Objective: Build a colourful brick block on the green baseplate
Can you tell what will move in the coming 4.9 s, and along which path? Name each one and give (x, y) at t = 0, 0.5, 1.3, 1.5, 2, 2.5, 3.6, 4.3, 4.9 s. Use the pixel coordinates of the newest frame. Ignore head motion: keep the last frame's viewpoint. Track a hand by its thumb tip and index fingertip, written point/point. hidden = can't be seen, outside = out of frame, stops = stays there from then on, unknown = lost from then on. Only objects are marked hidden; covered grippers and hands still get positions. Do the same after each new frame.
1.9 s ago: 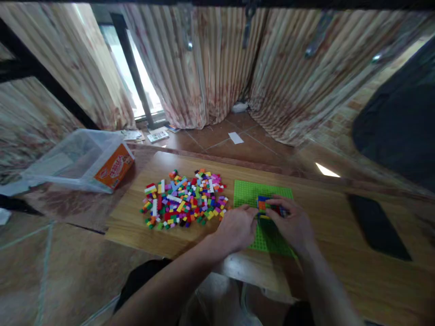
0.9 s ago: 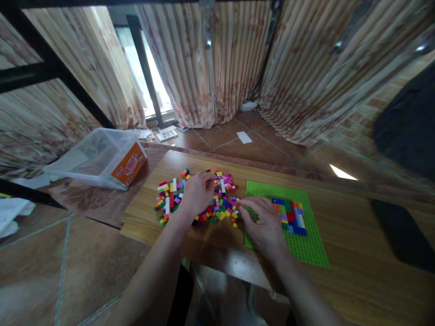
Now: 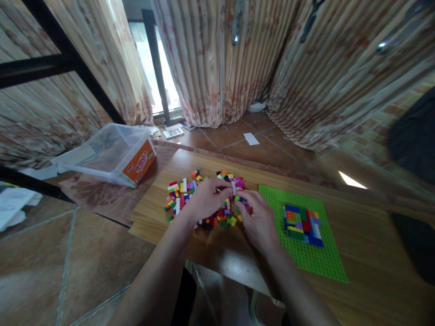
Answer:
small lime green brick: hidden hidden (245, 203) (260, 210) (294, 222) stops
left hand: (232, 190)/(237, 196) (246, 203)/(245, 205) (250, 201)/(246, 201) (266, 206)/(259, 210) (281, 226)/(288, 221) (286, 232)/(291, 224) (289, 234)/(290, 239) (291, 237)/(290, 239) (290, 239)/(291, 239)
right hand: (238, 202)/(232, 195) (244, 204)/(243, 200) (250, 209)/(241, 203) (265, 213)/(256, 209) (300, 223)/(296, 222) (297, 224)/(293, 222) (301, 222)/(297, 221) (298, 220)/(297, 222) (297, 220)/(296, 221)

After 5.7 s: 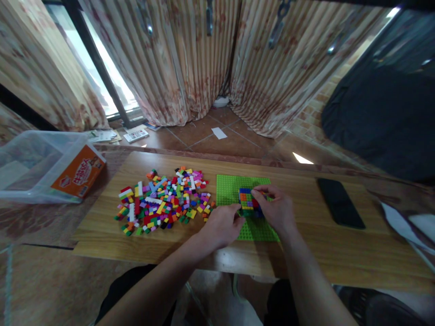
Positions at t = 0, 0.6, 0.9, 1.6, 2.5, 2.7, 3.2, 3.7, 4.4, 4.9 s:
green baseplate with colourful brick block: (247, 206) (247, 206) (243, 207) (232, 205) (247, 203) (243, 200) (237, 201) stops
left hand: (242, 219)/(243, 215) (236, 213)/(240, 209) (228, 208)/(231, 200) (211, 201)/(213, 194) (229, 213)/(235, 205) (217, 203)/(224, 200) (201, 188)/(208, 184) (170, 176)/(177, 176) (156, 176)/(163, 173) (153, 178)/(161, 176)
right hand: (254, 191)/(253, 193) (251, 192)/(249, 190) (248, 193)/(246, 190) (234, 190)/(232, 188) (263, 192)/(266, 197) (258, 195)/(262, 202) (250, 200)/(252, 211) (250, 188)/(248, 200) (178, 203)/(175, 197) (175, 203)/(174, 193)

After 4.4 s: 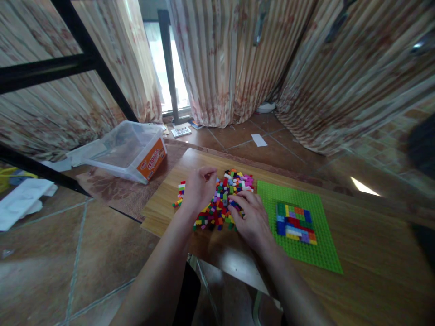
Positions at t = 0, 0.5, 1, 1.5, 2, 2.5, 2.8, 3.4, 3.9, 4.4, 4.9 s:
grey-blue brick: hidden hidden hidden (236, 193) (241, 191) (231, 187) (230, 191) (228, 199) stops
left hand: (215, 174)/(220, 172) (214, 176)/(219, 175) (232, 190)/(234, 192) (230, 189)/(235, 188) (241, 191)/(243, 192) (229, 187)/(235, 186) (231, 194)/(235, 196) (214, 178)/(220, 180) (208, 176)/(213, 176) (228, 187)/(232, 184) (233, 185)/(232, 181)
right hand: (230, 206)/(227, 198) (225, 204)/(225, 193) (228, 200)/(230, 194) (233, 199)/(236, 194) (240, 196)/(243, 190) (258, 202)/(252, 202) (243, 213)/(241, 210) (256, 197)/(250, 194) (254, 200)/(244, 193) (252, 202)/(241, 199) (255, 202)/(245, 199)

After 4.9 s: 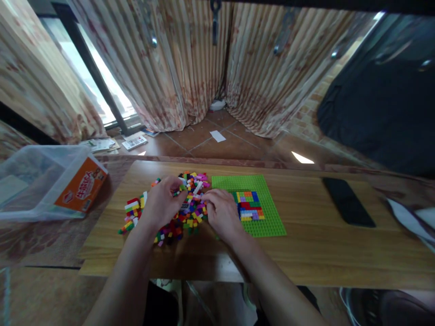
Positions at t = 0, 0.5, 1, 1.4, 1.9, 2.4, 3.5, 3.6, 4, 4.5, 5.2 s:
small green brick: (182, 187) (222, 201) (236, 203) (237, 204) (237, 204) (237, 203) hidden hidden (234, 199) (234, 199) hidden
grey-blue brick: (184, 207) (184, 207) (184, 207) (184, 207) (184, 207) (184, 207) (184, 207) (184, 207) (183, 208) (182, 209) (212, 195)
left hand: (185, 191)/(184, 187) (225, 206)/(226, 199) (234, 207)/(239, 202) (234, 207)/(237, 204) (234, 208)/(239, 205) (233, 207)/(237, 199) (234, 204)/(237, 206) (233, 204)/(238, 207) (187, 189)/(193, 191) (175, 185)/(180, 187) (214, 199)/(217, 197)
right hand: (208, 201)/(198, 202) (251, 184)/(242, 183) (260, 188)/(250, 187) (260, 189)/(250, 189) (256, 191)/(247, 192) (245, 199)/(243, 193) (243, 200)/(241, 189) (243, 200)/(242, 191) (249, 189)/(248, 188) (184, 213)/(182, 208) (213, 190)/(209, 190)

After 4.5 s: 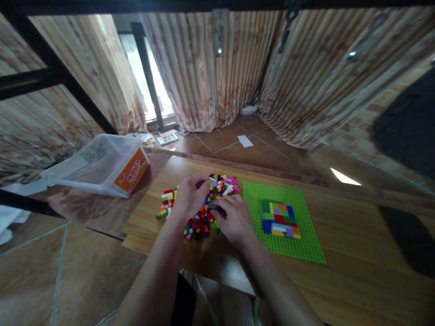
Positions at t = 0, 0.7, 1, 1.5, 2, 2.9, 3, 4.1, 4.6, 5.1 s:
grey-blue brick: (212, 206) (246, 200) (252, 202) (257, 207) (255, 207) (241, 212) (238, 212) (231, 211) stops
left hand: (210, 183)/(214, 185) (250, 204)/(252, 203) (255, 204)/(254, 200) (260, 210)/(258, 207) (255, 209)/(257, 207) (238, 199)/(244, 200) (233, 195)/(239, 196) (231, 202)/(237, 200) (242, 202)/(243, 204) (237, 201)/(240, 206)
right hand: (214, 211)/(212, 206) (250, 195)/(245, 194) (252, 210)/(249, 196) (256, 214)/(255, 203) (253, 214)/(254, 204) (240, 218)/(239, 208) (239, 218)/(237, 209) (241, 203)/(237, 196) (243, 199)/(236, 200) (241, 197)/(234, 199)

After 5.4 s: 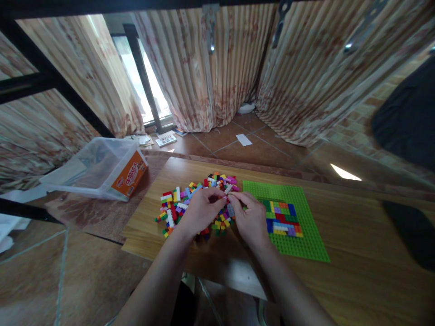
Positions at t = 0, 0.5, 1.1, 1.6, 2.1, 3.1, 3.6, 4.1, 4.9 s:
small orange brick: hidden (220, 197) (219, 199) (218, 205) (217, 212) stops
white, yellow and red brick piece: (167, 197) (167, 197) (167, 197) (167, 197) (167, 197) (167, 197) (167, 197) (167, 198) (214, 193)
left hand: (226, 200)/(230, 201) (222, 202)/(230, 196) (217, 203)/(222, 198) (207, 192)/(215, 182) (204, 192)/(213, 193) (172, 179)/(178, 173) (157, 180)/(163, 176) (170, 203)/(170, 200) (217, 200)/(216, 189)
right hand: (232, 197)/(225, 196) (226, 200)/(220, 197) (226, 202)/(224, 201) (230, 201)/(227, 202) (236, 202)/(233, 202) (226, 208)/(223, 207) (171, 250)/(163, 249) (191, 232)/(182, 232) (218, 201)/(216, 199)

